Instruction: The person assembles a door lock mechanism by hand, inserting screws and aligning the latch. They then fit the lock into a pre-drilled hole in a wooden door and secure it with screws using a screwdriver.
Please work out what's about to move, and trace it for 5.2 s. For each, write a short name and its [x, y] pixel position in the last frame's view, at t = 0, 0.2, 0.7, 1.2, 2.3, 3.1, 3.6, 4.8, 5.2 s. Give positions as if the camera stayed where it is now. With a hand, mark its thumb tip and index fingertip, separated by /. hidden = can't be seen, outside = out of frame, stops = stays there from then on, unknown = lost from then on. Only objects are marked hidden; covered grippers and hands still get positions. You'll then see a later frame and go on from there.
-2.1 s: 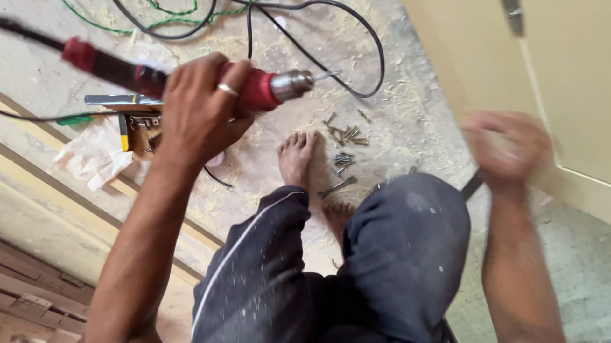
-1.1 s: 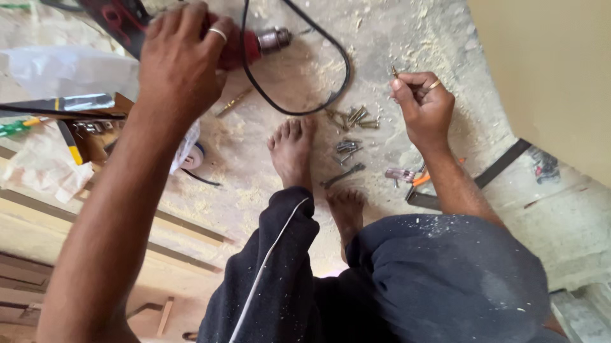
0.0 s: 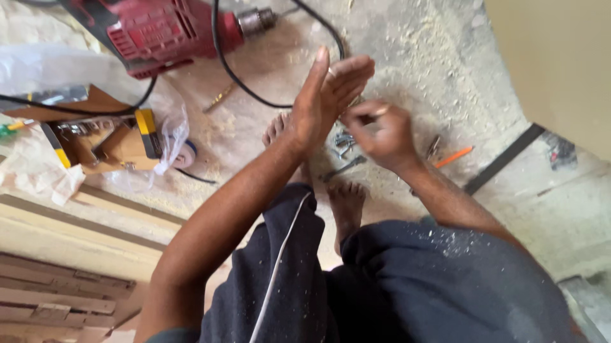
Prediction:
long brass screw: hidden hidden [368, 91] [370, 102] [380, 59] stops
left hand: [319, 54]/[366, 58] [321, 54]/[367, 64] [359, 84]/[368, 74] [367, 85]/[357, 98] [323, 56]/[336, 46] [286, 36]/[326, 41] [292, 40]/[351, 46] [300, 35]/[335, 51] [293, 36]/[312, 48]
right hand: [348, 114]/[349, 113] [358, 104]/[359, 103] [376, 95]/[380, 91] [378, 106]/[380, 106] [361, 110]/[366, 93] [352, 101]/[360, 99] [336, 119]/[338, 120] [365, 81]/[368, 86] [337, 100]/[350, 94]

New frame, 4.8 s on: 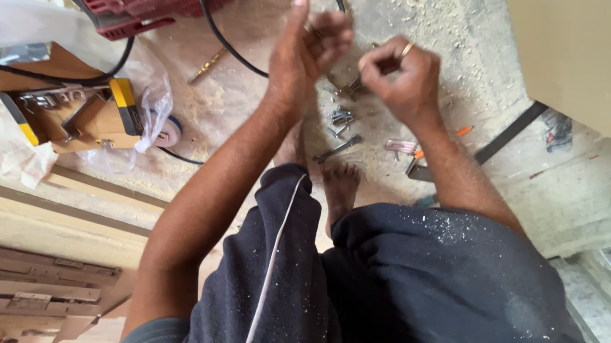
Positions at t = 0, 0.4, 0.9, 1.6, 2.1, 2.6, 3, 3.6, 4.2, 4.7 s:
handful of small screws: hidden hidden [297, 37] [321, 31] [318, 28] [326, 32] [304, 30] [303, 32] [305, 33] [315, 40]
long brass screw: hidden hidden hidden [313, 94] [310, 99] [330, 87] [387, 40] [378, 33] stops
left hand: [297, 1]/[333, 22] [289, 3]/[310, 18] [288, 8]/[312, 21] [275, 3]/[341, 12] [268, 4]/[341, 6] [278, 4]/[346, 16] [285, 7]/[319, 20] [286, 10]/[317, 22] [287, 11]/[321, 22] [294, 17]/[332, 27]
right hand: [365, 57]/[368, 62] [333, 78]/[347, 72] [372, 49]/[375, 32] [324, 92]/[329, 88] [324, 96]/[331, 93] [330, 91]/[334, 89] [394, 43]/[399, 39] [347, 104]/[359, 92] [338, 96]/[352, 94] [339, 80]/[348, 75]

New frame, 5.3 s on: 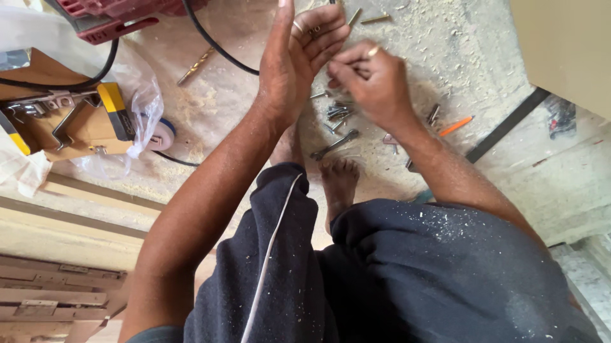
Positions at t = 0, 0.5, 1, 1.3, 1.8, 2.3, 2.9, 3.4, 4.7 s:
handful of small screws: [314, 30] [316, 36] [318, 40] [306, 36] hidden hidden hidden hidden [334, 45]
long brass screw: hidden hidden hidden [371, 47] [384, 41] stops
long brass screw: hidden hidden hidden hidden hidden [376, 75] [373, 60] [368, 40] hidden
left hand: [279, 10]/[333, 15] [281, 6]/[334, 22] [287, 8]/[337, 28] [289, 3]/[325, 24] [308, 17]/[331, 18] [365, 77]/[357, 78] [364, 66]/[368, 72] [353, 43]/[364, 47] [298, 14]/[360, 17]
right hand: [333, 68]/[335, 70] [326, 78]/[329, 77] [329, 79]/[334, 75] [361, 55]/[370, 55] [378, 92]/[385, 83] [383, 75]/[394, 72] [385, 60]/[393, 41] [382, 52]/[380, 47] [349, 75]/[355, 77]

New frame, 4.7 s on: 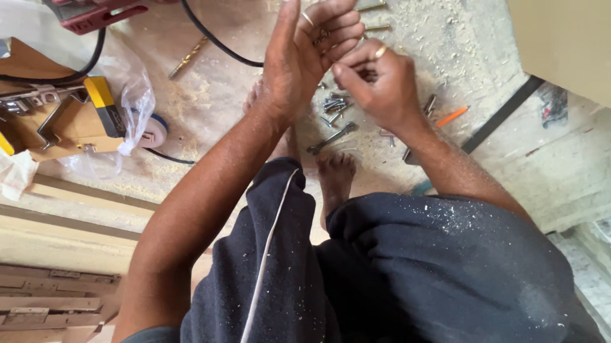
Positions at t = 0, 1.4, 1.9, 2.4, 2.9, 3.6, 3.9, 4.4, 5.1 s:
handful of small screws: [322, 37] [301, 40] [318, 44] [319, 48] [322, 50] [325, 47] [305, 47] [313, 48] hidden
left hand: [284, 6]/[347, 8] [281, 6]/[323, 18] [292, 8]/[340, 21] [301, 6]/[347, 21] [302, 10]/[346, 30] [305, 15]/[346, 31] [299, 18]/[326, 33] [311, 20]/[333, 38] [335, 35]/[350, 55]
right hand: [337, 68]/[343, 70] [371, 87]/[377, 87] [329, 99]/[330, 93] [331, 93]/[332, 86] [332, 92]/[333, 89] [337, 93]/[338, 87] [455, 95]/[446, 88] [402, 150]/[411, 143] [408, 139]/[417, 137]

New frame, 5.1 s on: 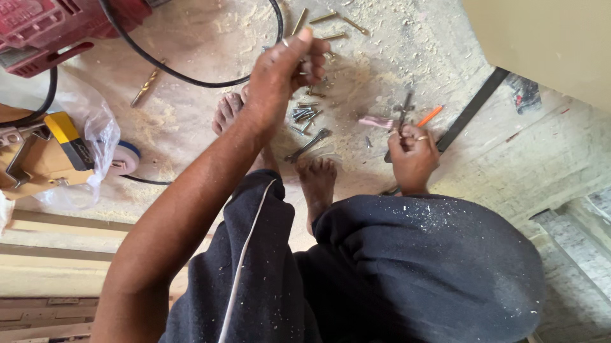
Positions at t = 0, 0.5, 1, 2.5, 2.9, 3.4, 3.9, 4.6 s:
steel latch bolt with brackets: [401, 122] [349, 89] [311, 83] [296, 67] [289, 62] [261, 47] [254, 38] [237, 38]
left hand: [303, 37]/[323, 55] [360, 73]/[361, 60] [349, 70]/[340, 99] [329, 61]/[327, 76] [316, 58]/[316, 75] [273, 39]/[284, 52] [256, 38]/[256, 74] [253, 35]/[258, 73]
right hand: [394, 132]/[403, 129] [384, 96]/[395, 85] [369, 91]/[381, 75] [411, 1]/[408, 1] [364, 34]/[353, 25] [328, 77]/[330, 72] [300, 147]/[292, 145] [297, 130]/[290, 126]

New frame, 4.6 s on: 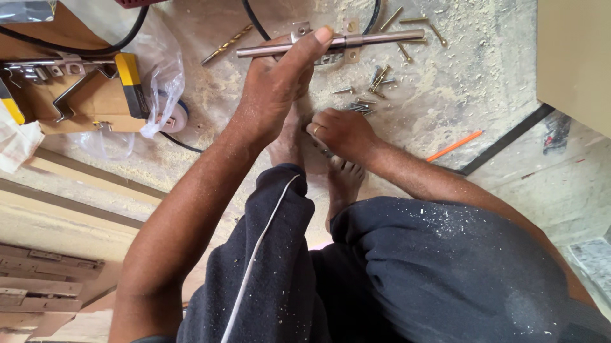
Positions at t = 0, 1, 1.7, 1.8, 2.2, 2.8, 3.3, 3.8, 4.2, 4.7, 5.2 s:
steel latch bolt with brackets: [331, 44] [338, 50] [352, 59] [352, 59] [350, 57] [352, 62] [356, 68] [363, 67] [365, 65] [370, 55] [364, 34]
long brass screw: [413, 41] [413, 41] [413, 41] [413, 41] [413, 41] [402, 40] [440, 27] [373, 61] [370, 59] hidden hidden
long brass screw: [436, 33] [431, 32] [412, 63] [413, 62] hidden hidden hidden hidden hidden hidden hidden
left hand: [320, 40]/[311, 75] [338, 44]/[337, 66] [358, 57]/[354, 73] [356, 57]/[356, 74] [354, 53]/[354, 71] [353, 62]/[345, 85] [337, 63]/[331, 85] [349, 65]/[338, 85] [353, 65]/[341, 85] [350, 50]/[343, 84] [340, 36]/[330, 70]
right hand: [319, 135]/[313, 130] [426, 43]/[436, 44] [398, 89]/[389, 76] [397, 86]/[389, 73] [396, 80]/[404, 68] [406, 51]/[416, 35] [447, 38]/[450, 36] [384, 70]/[380, 56] [372, 65]/[376, 52] [470, 5]/[471, 9] [420, 44]/[425, 42]

